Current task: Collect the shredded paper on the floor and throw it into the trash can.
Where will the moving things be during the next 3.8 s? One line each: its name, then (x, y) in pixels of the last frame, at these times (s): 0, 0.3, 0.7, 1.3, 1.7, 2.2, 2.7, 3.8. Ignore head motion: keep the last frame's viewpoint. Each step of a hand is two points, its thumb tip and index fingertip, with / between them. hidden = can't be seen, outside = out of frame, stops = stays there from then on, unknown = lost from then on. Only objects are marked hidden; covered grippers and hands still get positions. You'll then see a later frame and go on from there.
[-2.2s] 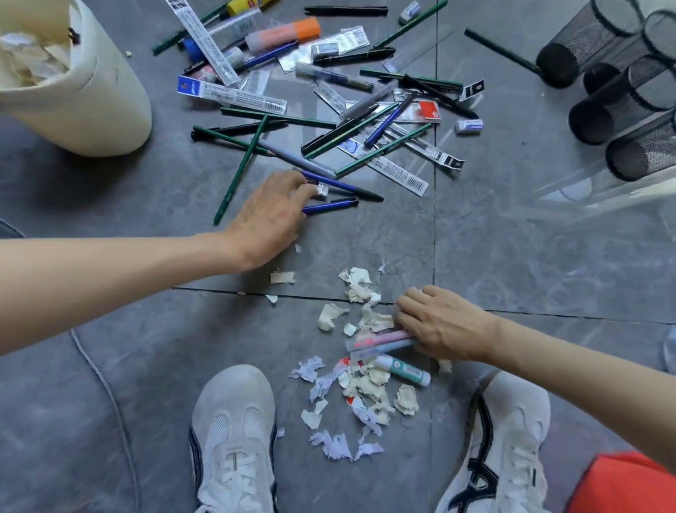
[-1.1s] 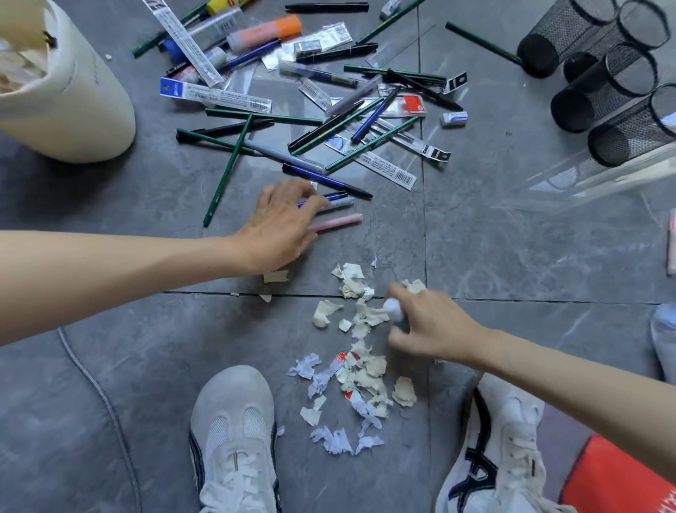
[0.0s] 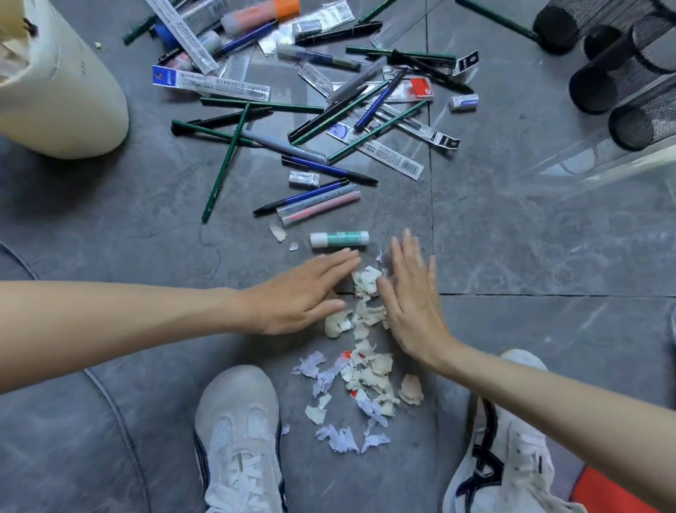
shredded paper scraps: (357, 365) (357, 371) (358, 379) (370, 319) (376, 317) (375, 316) (376, 312) (376, 301)
left hand: (347, 300)/(359, 253) (307, 263)/(312, 236) (328, 309)/(344, 268) (307, 317)/(328, 275) (310, 319)/(332, 280) (310, 322)/(329, 281) (297, 291)/(307, 244) (349, 322)/(357, 267)
right hand: (380, 276)/(393, 234) (348, 272)/(352, 234) (342, 316)/(333, 269) (330, 414)/(297, 385) (312, 436)/(286, 411) (292, 422)/(295, 389) (320, 347)/(310, 341) (381, 329)/(359, 307)

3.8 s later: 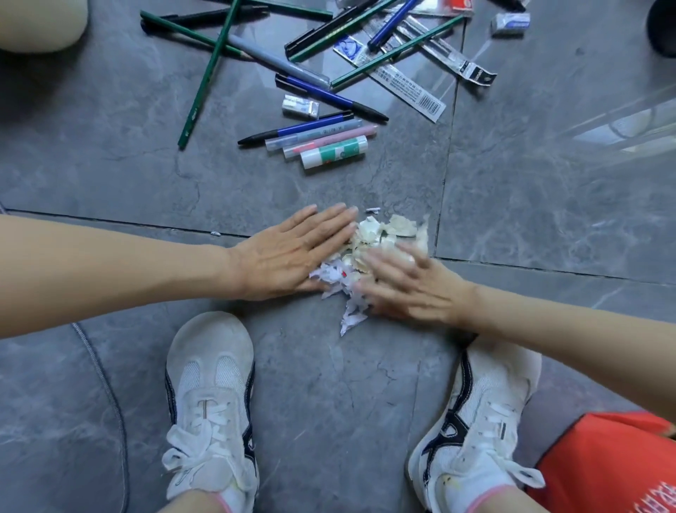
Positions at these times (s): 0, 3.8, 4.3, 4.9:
shredded paper scraps: (370, 259) outside (146, 113) (322, 272)
left hand: (336, 279)/(352, 220) outside outside (273, 24)/(287, 16)

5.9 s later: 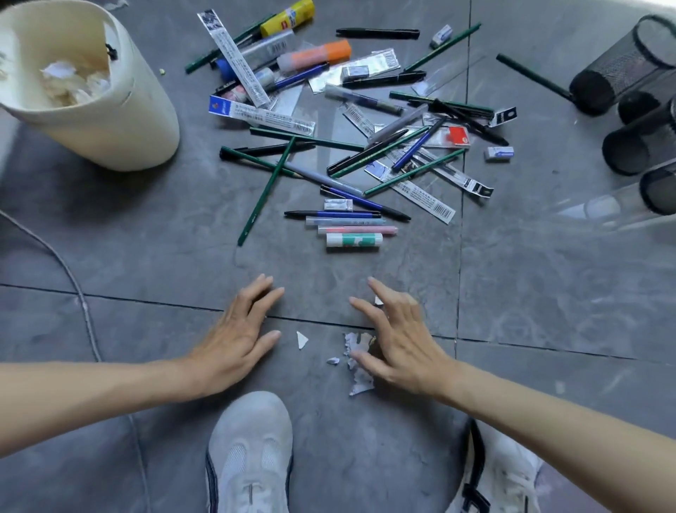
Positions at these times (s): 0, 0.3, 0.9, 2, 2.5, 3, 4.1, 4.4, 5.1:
shredded paper scraps: (357, 360) (360, 351) (365, 315) (382, 293) (364, 292) (361, 290) (408, 325) (408, 330) (367, 306)
left hand: (282, 327)/(283, 287) (343, 354)/(354, 312) (330, 363)/(338, 293) (339, 375)/(371, 296) (326, 320)/(339, 264) (348, 294)/(355, 247) (399, 328)/(418, 318) (395, 325)/(399, 328) (367, 294)/(369, 296)
right hand: (351, 344)/(355, 296) (348, 385)/(371, 297) (360, 345)/(397, 282) (383, 316)/(424, 256) (372, 308)/(396, 255) (361, 303)/(402, 252) (446, 273)/(465, 247) (437, 271)/(447, 245) (409, 336)/(421, 320)

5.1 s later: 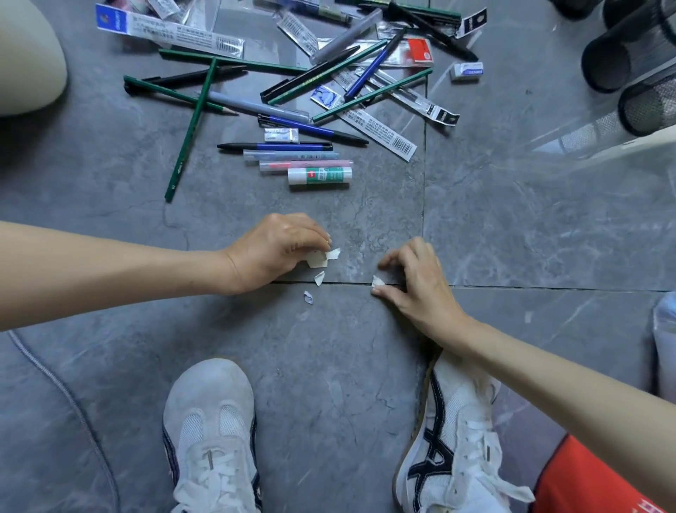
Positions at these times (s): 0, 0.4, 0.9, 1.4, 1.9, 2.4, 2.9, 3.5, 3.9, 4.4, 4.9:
shredded paper scraps: (322, 259) (316, 258) (315, 258) (315, 258) (315, 258) (315, 258) (315, 258) (314, 248) (312, 252) (313, 253) (319, 252)
left hand: (321, 246)/(324, 248) (296, 234)/(307, 226) outside outside outside (252, 206)/(267, 161) (302, 274)/(310, 205) (316, 256)/(311, 229) (317, 248)/(307, 242) (317, 250)/(308, 241) (294, 250)/(296, 248)
right hand: (372, 286)/(383, 269) (331, 265)/(340, 266) (176, 111)/(164, 108) outside outside (276, 189)/(267, 178) (299, 274)/(324, 209) (321, 252)/(328, 238) (318, 253)/(327, 244) (309, 255)/(318, 251) (332, 254)/(340, 255)

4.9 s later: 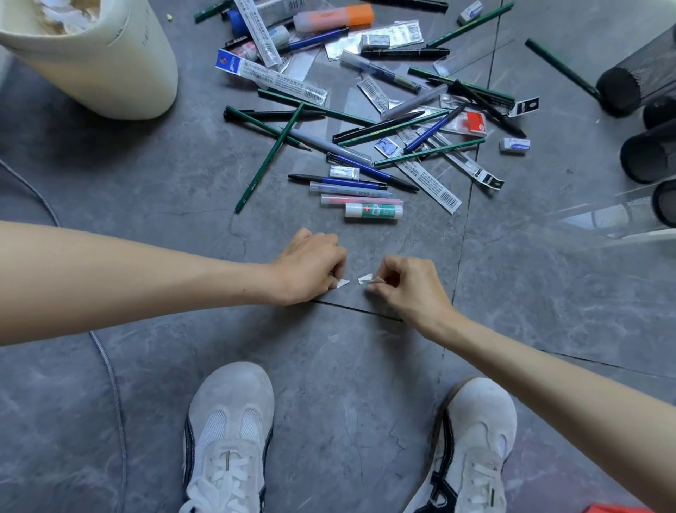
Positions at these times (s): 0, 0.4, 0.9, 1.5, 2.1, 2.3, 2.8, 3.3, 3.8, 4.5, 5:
shredded paper scraps: (359, 280) (361, 282) hidden hidden (89, 28) (76, 29) (43, 29) stops
refill packet with black tab: (257, 30) (257, 30) (257, 30) (257, 30) (257, 30) (257, 30) (257, 30) (257, 30) (282, 67) (284, 120) (284, 120)
green pencil: outside outside outside outside outside outside outside outside outside (251, 6) outside
left hand: (336, 274)/(339, 274) (335, 272)/(338, 275) (331, 262)/(334, 259) (110, 29)/(99, 19) outside outside outside (196, 31)/outside (172, 29)/(157, 21) outside outside
right hand: (370, 284)/(378, 287) (372, 281)/(365, 277) (371, 289)/(364, 290) (173, 84)/(167, 73) outside outside outside (261, 11)/outside outside (241, 5)/outside (245, 3)/outside

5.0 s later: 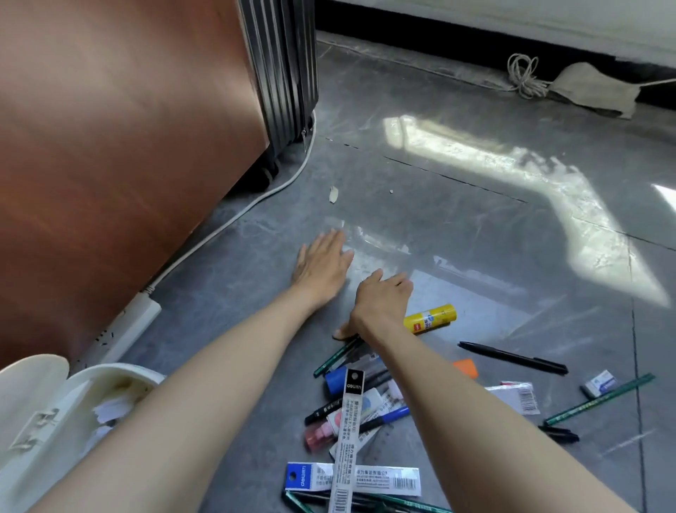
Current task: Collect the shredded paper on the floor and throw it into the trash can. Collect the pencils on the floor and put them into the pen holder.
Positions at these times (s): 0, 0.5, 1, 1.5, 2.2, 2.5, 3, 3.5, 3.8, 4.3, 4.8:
green pencil: (340, 355) (340, 355) (358, 342) (376, 328) (359, 367) (369, 366) (369, 366) (369, 366) (369, 366) (369, 366) hidden
torn paper strip: (237, 268) (237, 268) (282, 302) (326, 335) (303, 359) (289, 375) hidden hidden hidden hidden hidden
left hand: (347, 249)/(338, 226) (357, 206)/(345, 191) (346, 303)/(349, 302) (309, 345)/(299, 309) (298, 413)/(313, 413) (239, 434)/(266, 430) (86, 498)/(110, 461) outside/(155, 484) outside/(334, 512) outside outside
right hand: (336, 329)/(384, 266) (338, 328)/(383, 265) (365, 296)/(374, 280) (328, 347)/(318, 337) (356, 385)/(343, 356) (280, 407)/(272, 427) outside/(172, 456) outside/(268, 471) outside outside outside

